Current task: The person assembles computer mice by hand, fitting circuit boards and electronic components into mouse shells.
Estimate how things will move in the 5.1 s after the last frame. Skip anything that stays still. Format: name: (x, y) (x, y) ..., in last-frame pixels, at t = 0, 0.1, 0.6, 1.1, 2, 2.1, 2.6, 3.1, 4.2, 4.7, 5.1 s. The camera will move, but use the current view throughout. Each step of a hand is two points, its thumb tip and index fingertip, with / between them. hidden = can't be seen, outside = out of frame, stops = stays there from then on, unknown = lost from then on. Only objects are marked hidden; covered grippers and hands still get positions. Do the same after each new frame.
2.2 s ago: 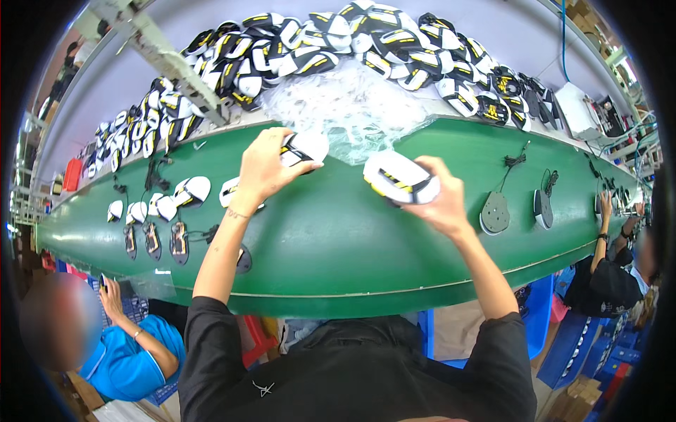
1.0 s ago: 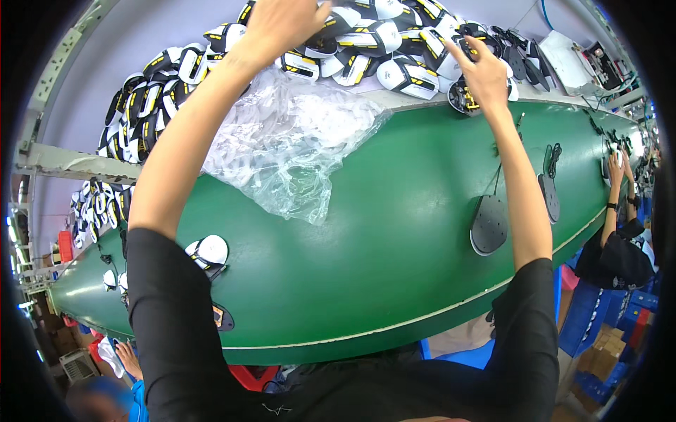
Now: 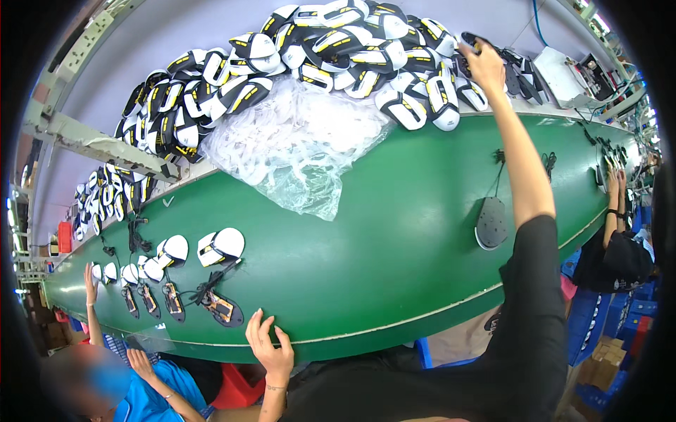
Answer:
white and black mouse top shell: (443, 102) (443, 102) (438, 99) (469, 16) hidden hidden hidden hidden hidden hidden hidden
assembled wired mouse: hidden hidden hidden hidden hidden hidden hidden hidden (527, 93) (532, 107) (570, 160)
assembled wired mouse: hidden hidden hidden hidden hidden hidden hidden (509, 83) (552, 201) stops
black mouse base with circuit board: (223, 309) (223, 309) (223, 309) (223, 309) (223, 309) (223, 309) (236, 304) (237, 316) (231, 324) (234, 324) (258, 321)
left hand: (277, 330)/(271, 319) (278, 332)/(272, 321) (279, 330)/(274, 319) (289, 329)/(287, 319) (251, 331)/(238, 320) (239, 320)/(213, 311) (240, 301)/(219, 298) (238, 323)/(218, 313) (230, 334)/(209, 324) (231, 336)/(207, 325) (239, 338)/(208, 323)
right hand: (459, 45)/(477, 40) (458, 36)/(474, 30) (433, 119)/(456, 95) (463, 22)/(473, 14) (397, 134)/(409, 106) (422, 178)/(436, 150) (421, 294)/(428, 286) (511, 89)/(520, 93) (530, 98)/(540, 83) (527, 117)/(532, 95) (571, 163)/(578, 151)

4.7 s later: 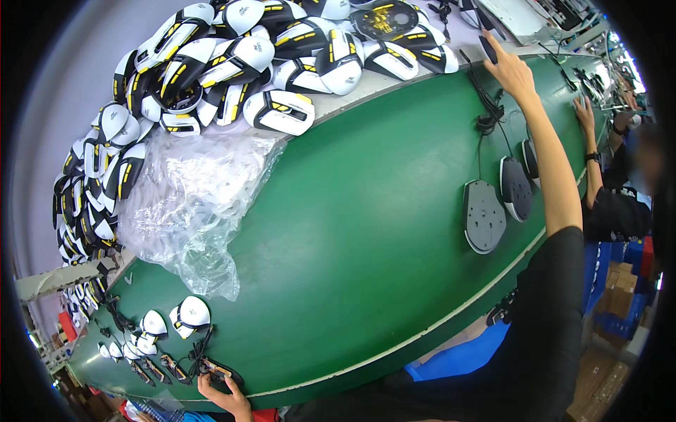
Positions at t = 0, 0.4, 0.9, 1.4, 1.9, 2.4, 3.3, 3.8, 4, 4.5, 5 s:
assembled wired mouse: (489, 49) (555, 129) (380, 418) outside outside (466, 222) (486, 238) stops
assembled wired mouse: hidden hidden hidden hidden hidden (503, 28) (484, 18) (569, 134) (567, 151) (592, 323) hidden
black mouse base with circuit board: (221, 375) (235, 379) (235, 379) (235, 379) (235, 379) (235, 379) (235, 379) (235, 379) (235, 379) (235, 379) (249, 367)
left hand: (226, 378)/(204, 375) (229, 383)/(202, 379) (347, 312)/(395, 276) (325, 378)/(332, 323) (320, 332)/(342, 296) (322, 366)/(323, 359) (328, 397)/(328, 392) (327, 380)/(332, 376) (329, 377)/(334, 373) (309, 370)/(307, 367) (234, 355)/(251, 337)
right hand: (484, 62)/(487, 34) (553, 135)/(561, 113) (386, 351)/(401, 291) (336, 382)/(351, 354) (393, 333)/(413, 315) (445, 214)/(458, 193) (484, 31)/(498, 17) (574, 151)/(577, 124) (568, 169)/(570, 137) (307, 355)/(303, 345) (252, 372)/(267, 336)

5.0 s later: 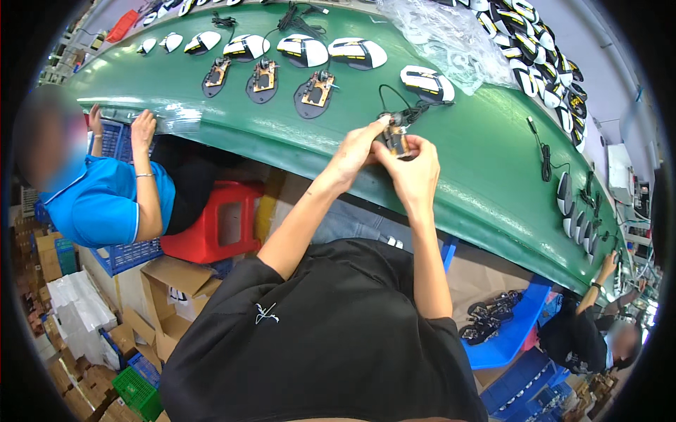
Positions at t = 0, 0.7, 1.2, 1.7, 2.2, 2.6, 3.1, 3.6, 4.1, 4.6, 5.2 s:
black mouse base with circuit board: (395, 137) (367, 187) (375, 162) (369, 149) (366, 143) (363, 141) (362, 142) (372, 118) (383, 116) (393, 127) (391, 125)
curved translucent plastic strip: hidden hidden hidden hidden hidden hidden hidden (441, 123) (412, 151) (410, 166) (397, 166)
left hand: (384, 122)/(394, 132) (366, 144)/(406, 162) (394, 159)/(396, 148) (388, 145)/(383, 126) (385, 140)/(381, 127) (377, 132)/(379, 126) (376, 133)/(379, 126) (369, 116)/(377, 104) (394, 137)/(359, 90) (395, 156)/(383, 103) (389, 152)/(389, 126)
right hand: (377, 148)/(410, 141) (412, 83)/(409, 69) (399, 175)/(400, 161) (474, 73)/(473, 71) (459, 54)/(458, 48) (445, 58)/(448, 55) (448, 55)/(449, 54) (448, 130)/(443, 132) (419, 153)/(413, 161) (420, 153)/(418, 154) (408, 155)/(408, 157)

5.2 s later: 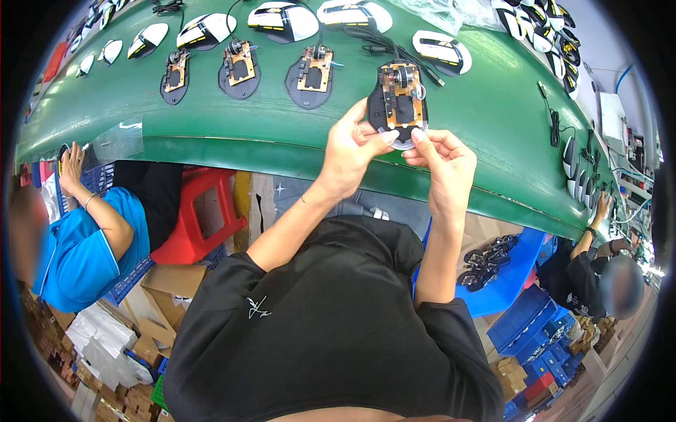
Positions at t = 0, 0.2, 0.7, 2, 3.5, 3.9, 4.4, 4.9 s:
black mouse base with circuit board: (398, 103) (400, 110) (377, 119) (379, 128) (528, 156) stops
white and black mouse top shell: (441, 52) (441, 52) (447, 52) (381, 120) (523, 154) stops
curved translucent plastic strip: (406, 146) (407, 153) (374, 164) hidden hidden hidden hidden hidden
black mouse base with circuit board: (311, 77) (311, 77) (311, 77) (311, 77) (308, 99) (310, 98) (314, 100) (315, 81)
left hand: (397, 133)/(390, 97) (399, 135)/(397, 104) (377, 105)/(389, 84) (370, 108)/(388, 81) (325, 84)/(330, 64) (342, 98)/(330, 70) (331, 97)/(327, 81) (314, 78)/(322, 60)
right hand: (418, 133)/(416, 132) (418, 136)/(416, 140) (454, 69)/(456, 39) (377, 159)/(424, 115) (346, 101)/(351, 95) (412, 30)/(414, 28) outside (386, 93)/(388, 82)

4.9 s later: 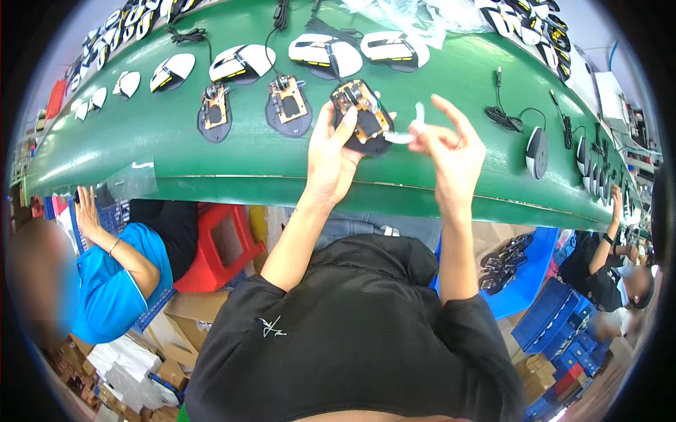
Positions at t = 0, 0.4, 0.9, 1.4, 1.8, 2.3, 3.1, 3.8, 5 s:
black mouse base with circuit board: (361, 116) (369, 120) (400, 125) (424, 155) (411, 154) (402, 161) (455, 175) (468, 182) (565, 191)
white and black mouse top shell: (395, 50) (395, 50) (395, 50) (395, 50) (395, 50) (438, 99) (419, 148) (437, 179) (560, 191)
curved translucent plastic strip: (412, 129) (394, 152) (399, 158) (406, 181) (403, 188) (402, 196) hidden hidden hidden
black mouse base with circuit board: (288, 105) (288, 105) (288, 105) (288, 105) (288, 105) (288, 105) (288, 105) (288, 105) (365, 129)
left hand: (357, 111)/(359, 91) (378, 125)/(335, 83) (406, 159)/(355, 91) (408, 146)/(401, 125) (400, 145)/(392, 107) (368, 115)/(409, 108) (424, 139)/(431, 120) (422, 159)/(444, 143) (377, 130)/(380, 102)
right hand: (425, 124)/(424, 112) (403, 138)/(409, 129) (410, 147)/(408, 146) (422, 167)/(419, 168) (428, 167)/(424, 173) (445, 116)/(452, 85) (423, 183)/(443, 151) (438, 207)/(463, 174) (401, 139)/(404, 127)

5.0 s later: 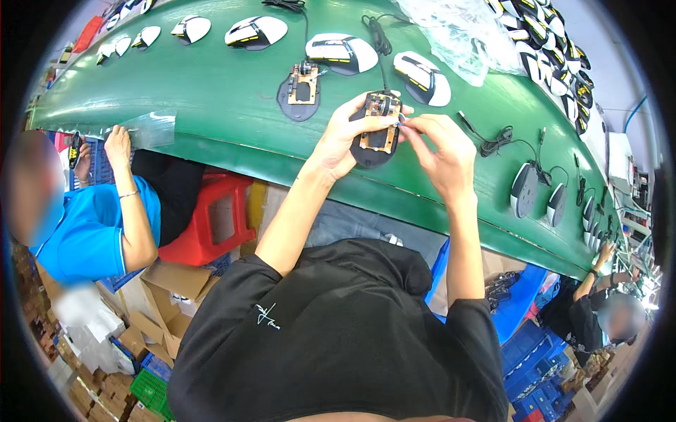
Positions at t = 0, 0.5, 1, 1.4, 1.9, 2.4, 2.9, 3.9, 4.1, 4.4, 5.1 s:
black mouse base with circuit board: (377, 128) (377, 127) (363, 141) (368, 139) (340, 140) (337, 146) (351, 125) (363, 129) (362, 131) (355, 131) (347, 131)
curved translucent plastic strip: hidden hidden hidden hidden hidden (445, 61) (409, 114) (372, 165) (378, 167) (372, 161) (360, 160)
left hand: (390, 116)/(397, 96) (398, 122)/(389, 96) (389, 144)/(376, 119) (385, 144)/(376, 111) (355, 138)/(348, 111) (349, 144)/(344, 118) (345, 124)/(354, 91) (366, 148)/(340, 90) (373, 164)/(339, 93) (363, 164)/(335, 94) (351, 163)/(335, 96)
right hand: (410, 129)/(414, 119) (412, 110)/(412, 84) (377, 108)/(381, 105) (464, 54)/(461, 45) (448, 40)/(452, 40) (445, 41)/(449, 46) (424, 130)/(428, 124) (390, 152)/(394, 143) (388, 152)/(391, 145) (450, 103)/(448, 98) (643, 155)/(642, 154)

